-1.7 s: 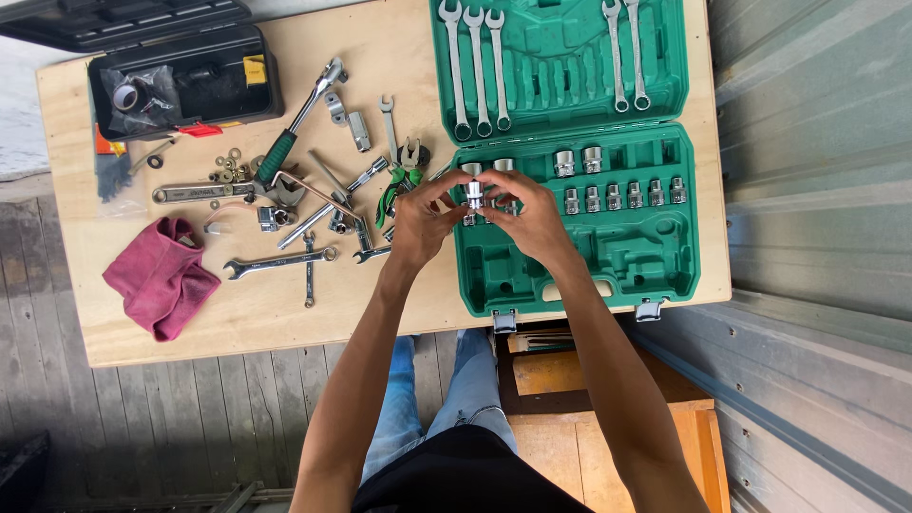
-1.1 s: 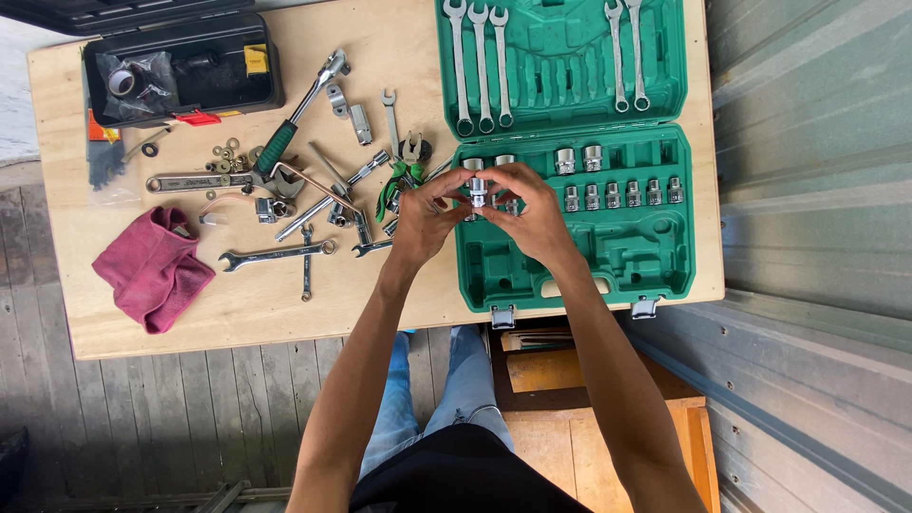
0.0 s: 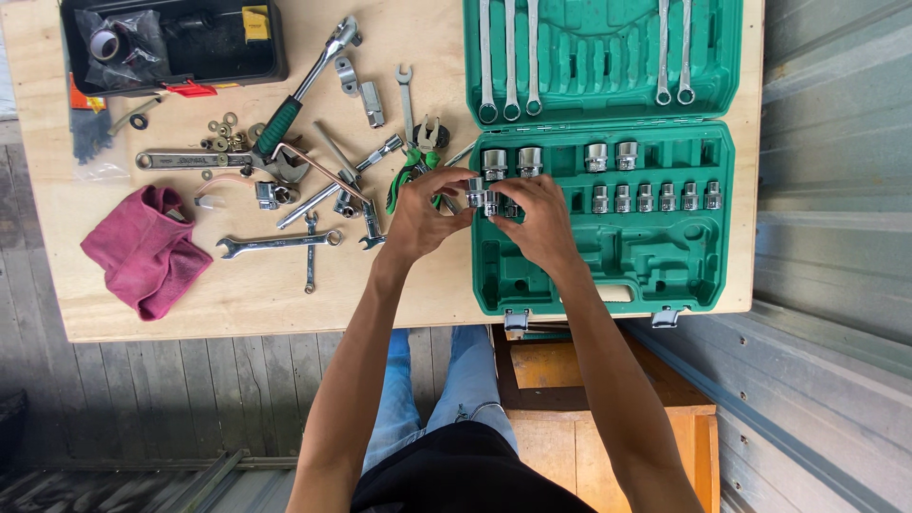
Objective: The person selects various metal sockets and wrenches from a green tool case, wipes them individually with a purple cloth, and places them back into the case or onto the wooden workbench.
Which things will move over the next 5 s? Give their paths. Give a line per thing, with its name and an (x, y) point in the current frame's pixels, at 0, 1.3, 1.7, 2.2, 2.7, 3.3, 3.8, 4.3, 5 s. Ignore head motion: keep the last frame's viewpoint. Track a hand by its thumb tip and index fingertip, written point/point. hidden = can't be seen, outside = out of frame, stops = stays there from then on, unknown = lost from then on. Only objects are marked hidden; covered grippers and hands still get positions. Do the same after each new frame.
chrome socket: (490, 201) (574, 171) (731, 122) (707, 130) (708, 139) (717, 150) stops
small chrome socket: (345, 204) (345, 204) (345, 204) (345, 204) (345, 204) (345, 204) (345, 204) (360, 196) (165, 251)
left hand: (471, 216)/(471, 174) (568, 197)/(580, 153) (723, 147)/(737, 95) (701, 151)/(713, 115) (701, 159)/(720, 113) (496, 134)/(500, 93) (325, 194)/(325, 182) (368, 211)/(352, 192) (167, 247)/(181, 237)
right hand: (491, 222)/(493, 188) (591, 199)/(593, 151) (744, 136)/(753, 106) (724, 139)/(732, 114) (736, 153)/(722, 128) (587, 115)/(580, 93) (364, 202)/(361, 189) (369, 213)/(368, 198) (197, 250)/(197, 245)

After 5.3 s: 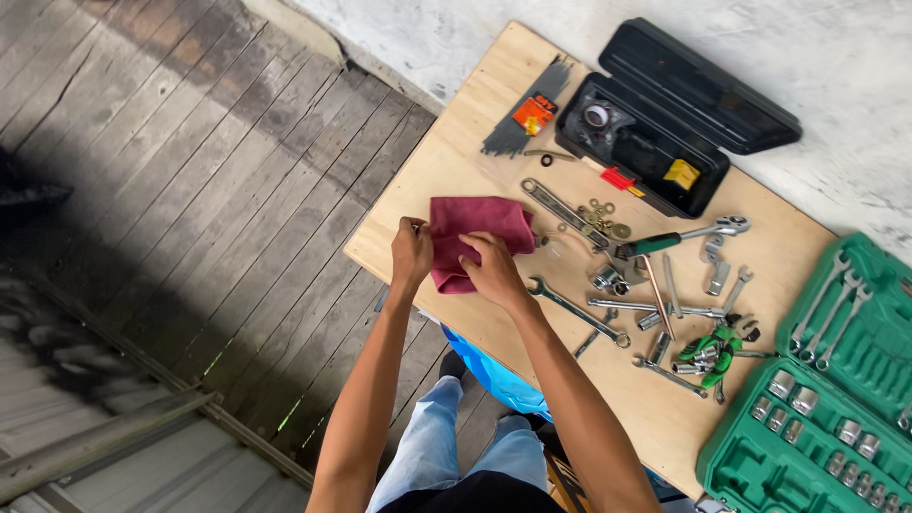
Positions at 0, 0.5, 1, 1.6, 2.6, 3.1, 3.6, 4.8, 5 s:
small chrome socket: (418, 228) (443, 217) (560, 205) (822, 297) (858, 328) (860, 335) (875, 352) (819, 330) (798, 307)
purple cloth: (477, 237) (486, 239) (569, 254) (755, 306) (825, 310) (787, 321) (799, 329) (757, 316) (737, 320)
left hand: (424, 223)/(421, 223) (463, 222)/(455, 224) (575, 213)/(583, 199) (798, 306)/(813, 264) (801, 337)/(839, 302) (835, 340)/(848, 302) (845, 359)/(862, 314) (797, 335)/(812, 297) (779, 319)/(790, 278)
right hand: (461, 258)/(461, 236) (457, 264)/(479, 230) (594, 245)/(590, 234) (729, 318)/(708, 297) (791, 313)/(761, 293) (775, 329)/(757, 305) (781, 334)/(764, 307) (741, 318)/(721, 299) (735, 323)/(720, 296)

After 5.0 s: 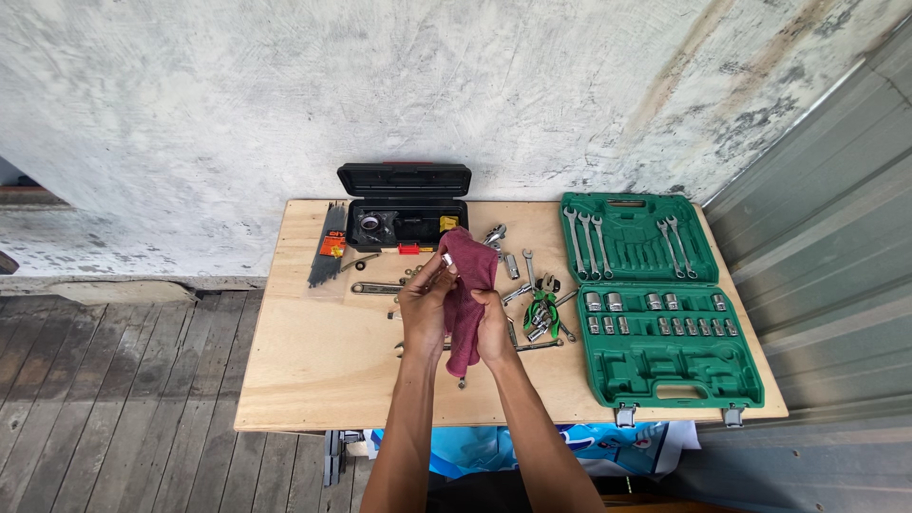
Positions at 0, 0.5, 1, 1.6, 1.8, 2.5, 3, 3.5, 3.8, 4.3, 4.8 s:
small chrome socket: (449, 261) (478, 264) (486, 260) (481, 268) (480, 267) (450, 268) (464, 269) (429, 263) (453, 262) (444, 259) (388, 288)
purple cloth: (467, 289) (489, 281) (495, 280) (488, 282) (490, 282) (467, 291) (476, 282) (467, 304) (465, 296) (458, 300) (428, 301)
left hand: (455, 273)/(446, 249) (483, 278)/(469, 251) (485, 275)/(479, 252) (474, 275)/(473, 256) (482, 279)/(472, 253) (454, 277)/(448, 256) (466, 280)/(459, 259) (425, 267)/(419, 260) (453, 275)/(450, 260) (444, 274)/(441, 254) (413, 293)/(410, 268)
right hand: (481, 293)/(464, 283) (497, 285)/(479, 285) (500, 283)/(481, 280) (496, 287)/(479, 283) (494, 283)/(474, 286) (477, 292)/(459, 295) (483, 279)/(463, 284) (501, 289)/(486, 290) (477, 289)/(459, 294) (468, 302)/(451, 295) (439, 307)/(421, 251)

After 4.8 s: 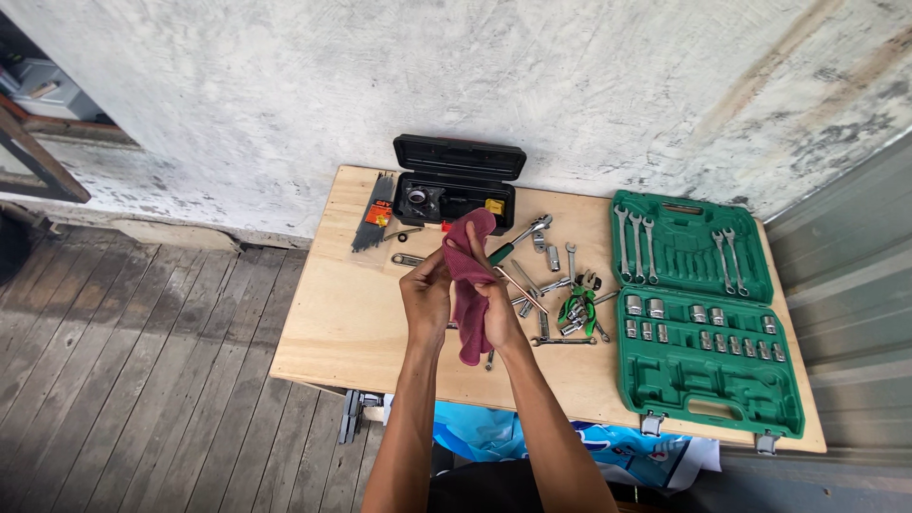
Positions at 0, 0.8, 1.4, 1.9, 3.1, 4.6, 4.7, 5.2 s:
small chrome socket: (429, 261) (348, 292) (350, 288) (463, 267) (677, 320) (721, 325) (721, 323) (671, 334)
purple cloth: (469, 278) (393, 309) (368, 302) stops
left hand: (453, 269)/(453, 243) (339, 299)/(336, 281) (339, 296)/(331, 268) (460, 279)/(458, 254) (680, 328)/(685, 307) (731, 335)/(734, 311) (730, 332)/(735, 311) (675, 343)/(681, 320)
right hand: (480, 286)/(468, 228) (396, 284)/(385, 284) (346, 308)/(337, 270) (464, 290)/(469, 255) (691, 327)/(688, 312) (735, 328)/(730, 317) (732, 328)/(729, 317) (683, 337)/(680, 330)

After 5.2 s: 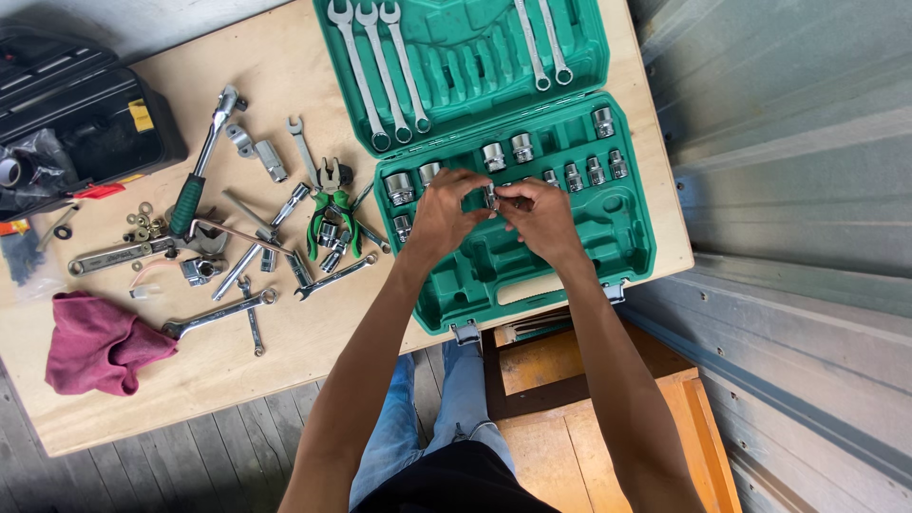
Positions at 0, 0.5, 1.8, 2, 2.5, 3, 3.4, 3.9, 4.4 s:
chrome socket: (329, 235) (329, 235) (318, 225) (280, 215) (112, 286) (90, 381) (18, 385) outside outside
purple cloth: (104, 343) (104, 343) (104, 343) (104, 343) (104, 343) (115, 342) (79, 368) outside (40, 404)
left hand: (490, 218)/(489, 183) (481, 219)/(480, 190) (310, 228)/(308, 218) (289, 220)/(289, 205) (127, 286)/(123, 268) (108, 358)/(118, 377) (54, 365)/(47, 378) outside outside
right hand: (498, 204)/(496, 193) (487, 209)/(489, 199) (319, 236)/(329, 210) (295, 238)/(284, 198) (142, 310)/(77, 269) (116, 373)/(105, 362) (85, 354)/(38, 326) (16, 378)/(24, 321) (65, 359)/(58, 298)

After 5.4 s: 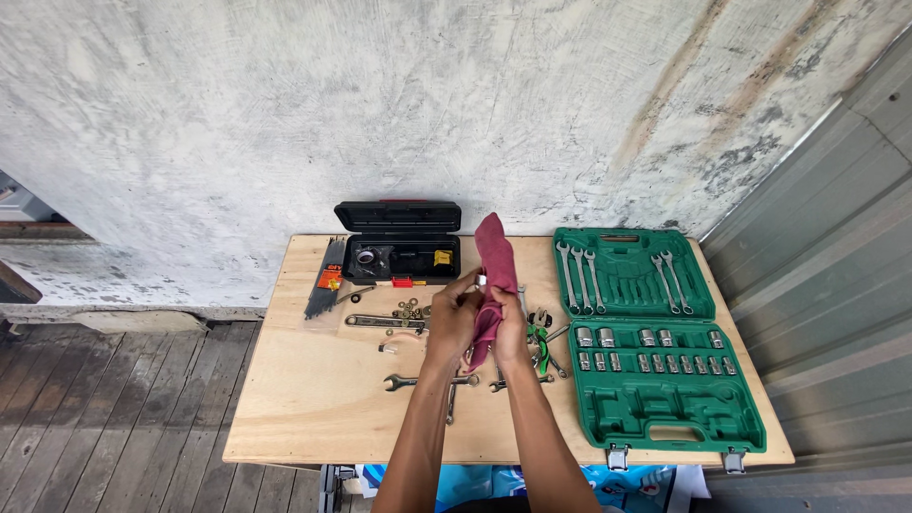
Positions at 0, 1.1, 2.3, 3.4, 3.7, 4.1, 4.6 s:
purple cloth: (493, 282) (477, 303) (494, 334) (493, 313) (484, 332) (499, 311) (495, 317)
left hand: (480, 292)/(482, 268) (466, 293)/(462, 262) (480, 283)/(476, 263) (476, 289)/(477, 279) (468, 284)/(471, 277) (491, 298)/(492, 288) (467, 283)/(465, 274)
right hand: (501, 293)/(487, 286) (476, 295)/(477, 263) (510, 293)/(503, 268) (487, 297)/(486, 270) (505, 298)/(493, 296) (518, 281)/(499, 285) (532, 283)/(515, 278)

